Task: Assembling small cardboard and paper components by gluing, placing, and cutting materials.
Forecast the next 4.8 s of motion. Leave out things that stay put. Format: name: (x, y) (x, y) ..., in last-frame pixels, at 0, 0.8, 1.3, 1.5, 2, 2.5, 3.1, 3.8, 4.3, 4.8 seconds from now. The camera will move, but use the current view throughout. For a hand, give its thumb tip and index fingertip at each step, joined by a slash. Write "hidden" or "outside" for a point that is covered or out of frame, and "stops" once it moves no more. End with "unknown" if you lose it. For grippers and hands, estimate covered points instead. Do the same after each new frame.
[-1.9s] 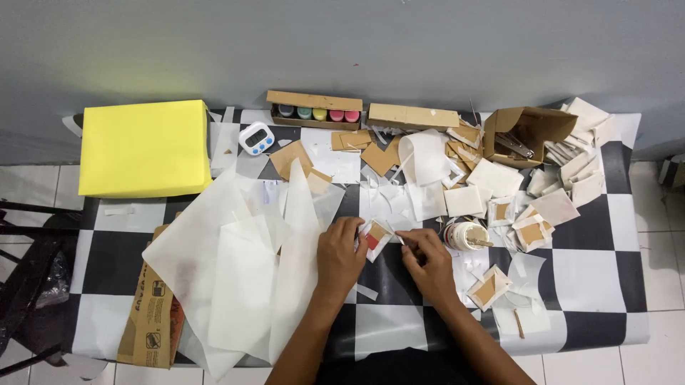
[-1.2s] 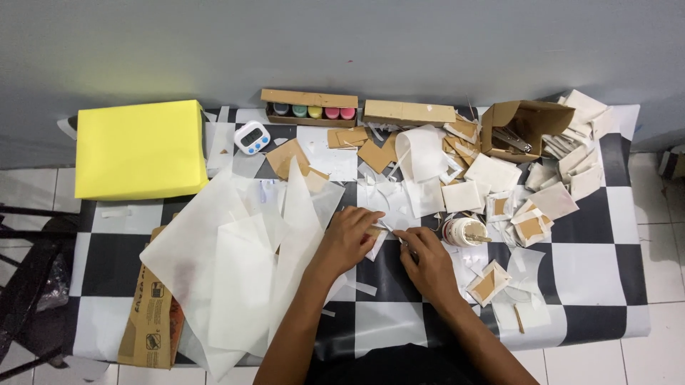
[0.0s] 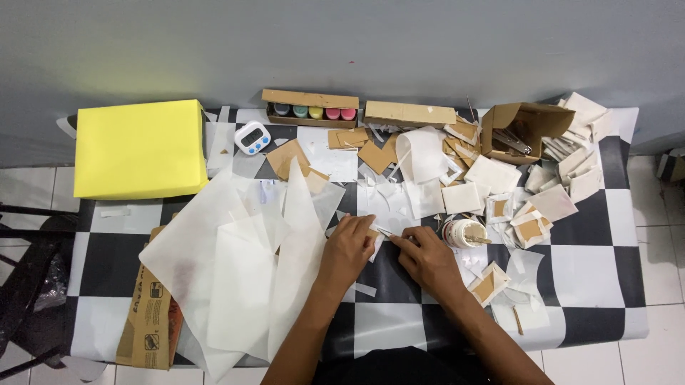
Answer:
paper-wrapped cardboard square with red patch: (375, 241) (373, 238) (373, 238) (374, 237) (373, 238) (372, 237) (373, 237) (372, 240) (371, 238) (359, 234)
left hand: (370, 240)/(373, 217) (371, 239)/(373, 216) (370, 239)/(374, 211) (369, 239)/(372, 211) (368, 240)/(372, 210) (369, 240)/(373, 210) (368, 240)/(373, 210) (367, 241)/(372, 213) (368, 240)/(371, 210) (340, 235)/(355, 213)
right hand: (403, 244)/(393, 239) (396, 244)/(387, 236) (394, 243)/(384, 236) (392, 241)/(382, 232) (391, 242)/(381, 234) (390, 238)/(380, 232) (392, 242)/(382, 236) (399, 245)/(388, 237) (405, 254)/(395, 245) (399, 262)/(402, 247)

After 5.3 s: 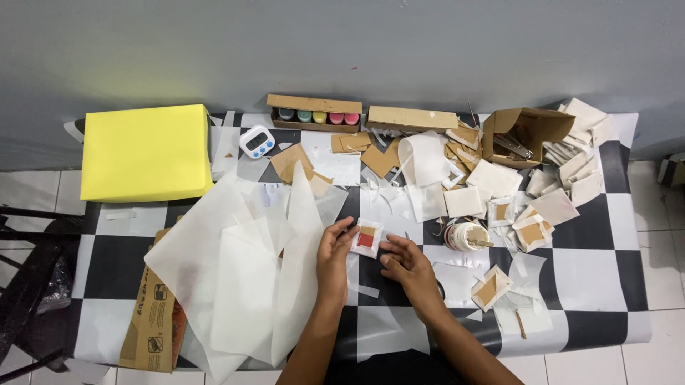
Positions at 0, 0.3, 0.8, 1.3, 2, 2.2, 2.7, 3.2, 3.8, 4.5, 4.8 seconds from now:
paper-wrapped cardboard square with red patch: (366, 238) (383, 234) (402, 219) (410, 217) (496, 183) stops
brown cardboard rectangle: (378, 161) (378, 161) (378, 161) (378, 161) (378, 161) (378, 161) (378, 161) (378, 161) (373, 160) (345, 164) (343, 163)
translucent white paper strip: (424, 168) (424, 168) (424, 168) (424, 168) (424, 168) (424, 168) (424, 168) (424, 168) (424, 168) (420, 168) (400, 184)
left hand: (348, 243)/(350, 220) (362, 240)/(362, 223) (366, 239)/(373, 232) (370, 243)/(375, 233) (389, 253)/(389, 243) (386, 257)/(385, 246) (362, 213)/(369, 197) (322, 185)/(313, 167) (388, 175)/(371, 141) (348, 182)/(345, 143) (359, 169)/(337, 142)
right hand: (379, 259)/(386, 237) (392, 248)/(401, 236) (407, 231)/(401, 207) (416, 220)/(416, 211) (440, 245)/(432, 244) (400, 261)/(392, 256) (387, 250)/(384, 257) (383, 255)/(381, 250) (381, 258)/(381, 254) (374, 215)/(398, 187) (367, 239)/(382, 209)

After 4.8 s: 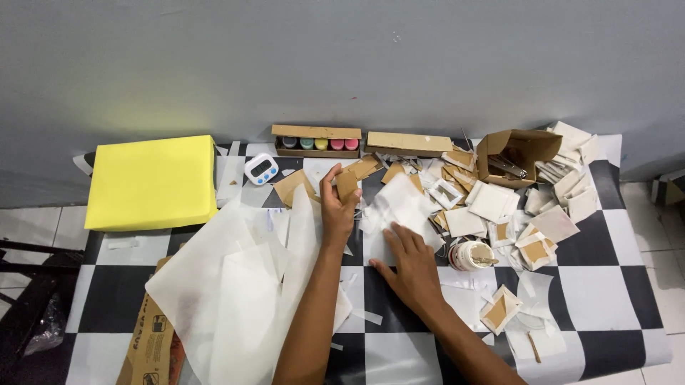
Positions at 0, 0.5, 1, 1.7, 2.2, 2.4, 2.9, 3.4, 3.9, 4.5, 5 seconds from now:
brown cardboard rectangle: (346, 186) (345, 186) (351, 192) (371, 197) (327, 191) (318, 184) (227, 234) (395, 246) (406, 260) (409, 253) (407, 250)
translucent white paper strip: (401, 205) (389, 212) (391, 209) (389, 202) (354, 193) (353, 192) (323, 238) (351, 236) (369, 235) (372, 240) (375, 235)
left hand: (361, 192)/(339, 167) (348, 182)/(350, 170) (351, 186)/(357, 185) (384, 218)/(382, 179) (349, 180)/(339, 174) (334, 170)/(326, 168) (213, 233)/(208, 222) (406, 245)/(398, 243) (386, 242)/(388, 238) (405, 252)/(400, 246) (403, 251)/(397, 253)
right hand: (372, 261)/(385, 231) (370, 266)/(373, 242) (381, 240)/(383, 225) (390, 238)/(402, 215) (389, 242)/(388, 225) (397, 240)/(393, 222) (393, 245)/(394, 236) (403, 255)/(406, 232) (416, 271)/(415, 260) (426, 258)/(422, 251) (420, 260)/(425, 246)

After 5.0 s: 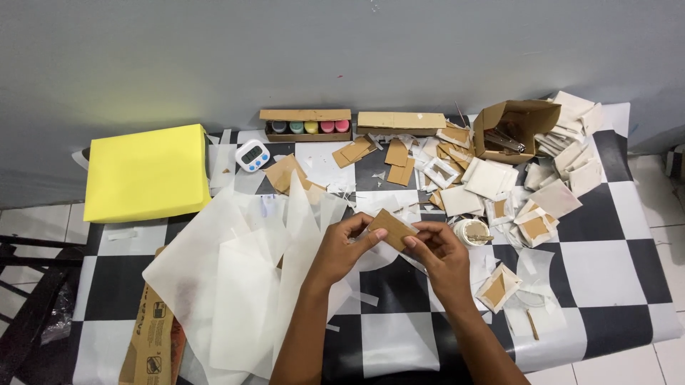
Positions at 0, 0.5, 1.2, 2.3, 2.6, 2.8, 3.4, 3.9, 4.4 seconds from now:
brown cardboard rectangle: (392, 230) (393, 231) (392, 228) (390, 228) (407, 218) (394, 227) (386, 222) (376, 225) (364, 214)
translucent white paper strip: (362, 217) (362, 215) (361, 211) (359, 210) (373, 226) (367, 208) (376, 207) (384, 210) (383, 215)
left hand: (387, 231)/(382, 233) (388, 232)/(385, 232) (387, 228)/(384, 228) (384, 227)/(384, 227) (381, 217)/(369, 206) (404, 251)/(405, 234) (379, 222)/(390, 230) (383, 229)/(388, 229) (363, 217)/(374, 210)
right hand: (407, 240)/(413, 225) (408, 242)/(413, 227) (412, 238)/(416, 225) (403, 243)/(409, 226) (423, 230)/(426, 225) (404, 248)/(409, 242) (408, 235)/(410, 229) (407, 233)/(412, 231) (419, 230)/(418, 215)

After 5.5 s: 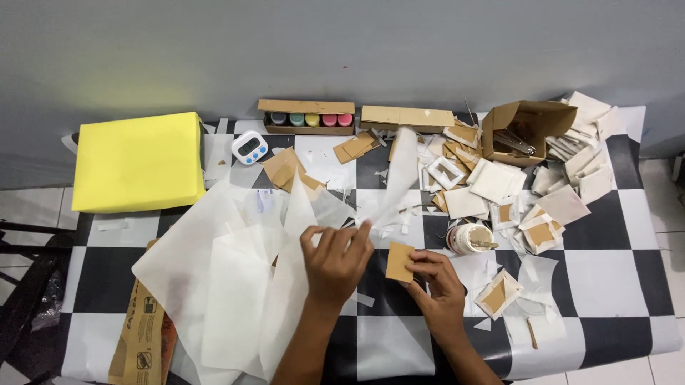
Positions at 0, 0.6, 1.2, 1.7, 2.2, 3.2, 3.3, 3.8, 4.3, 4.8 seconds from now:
brown cardboard rectangle: (400, 262) (417, 254) (388, 225) (366, 203) (364, 203) (370, 200) (373, 201) (375, 202) (376, 202) (377, 209)
translucent white paper strip: (398, 182) (373, 226) (381, 259) stops
wooden glue applicator stick: (485, 244) (485, 244) (485, 244) (483, 246) (486, 243) (523, 251) (528, 244) (415, 223) (392, 222) (401, 194)
left hand: (361, 229)/(368, 223) (380, 255)/(383, 255) (382, 223)/(389, 226) (364, 200)/(366, 194) (349, 197)/(374, 192) (357, 196)/(377, 186) (359, 198)/(377, 189) (358, 197)/(376, 191) (355, 197)/(373, 195) (357, 199)/(377, 201)
right hand: (405, 281)/(408, 267) (424, 261)/(427, 252) (428, 259)/(426, 245) (484, 256)/(488, 240) (499, 250)/(499, 245) (559, 261)/(561, 253) (573, 267)/(570, 256) (447, 237)/(447, 227) (422, 228)/(418, 222) (432, 201)/(431, 195)

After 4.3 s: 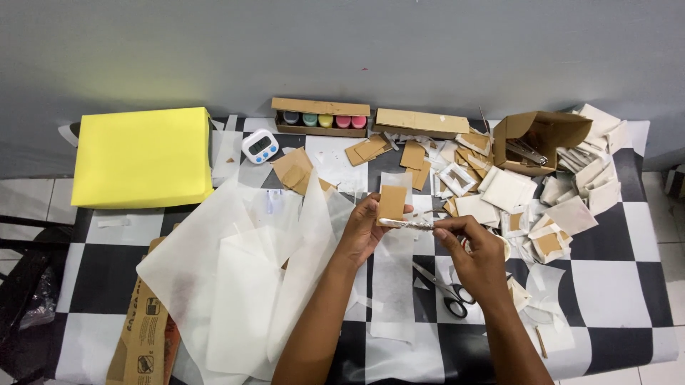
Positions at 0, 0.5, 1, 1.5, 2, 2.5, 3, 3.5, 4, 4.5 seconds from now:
wooden glue applicator stick: (410, 225) (420, 198) (411, 224) (426, 204) (421, 222) (422, 223) (437, 206) (427, 236) (432, 220) (427, 209)
left hand: (372, 198)/(388, 197) (376, 201)/(393, 203) (372, 198)/(387, 199) (377, 200)/(394, 204) (380, 199)/(395, 205) (380, 199)/(394, 204) (385, 200)/(401, 208) stops
right hand: (440, 231)/(436, 225) (452, 205)/(451, 199) (444, 233)/(435, 233) (452, 216)/(449, 213) (449, 229)/(447, 223) (453, 235)/(445, 234) (465, 218)/(463, 217) (455, 246)/(450, 242) (459, 234)/(457, 232) (454, 225)/(455, 222)

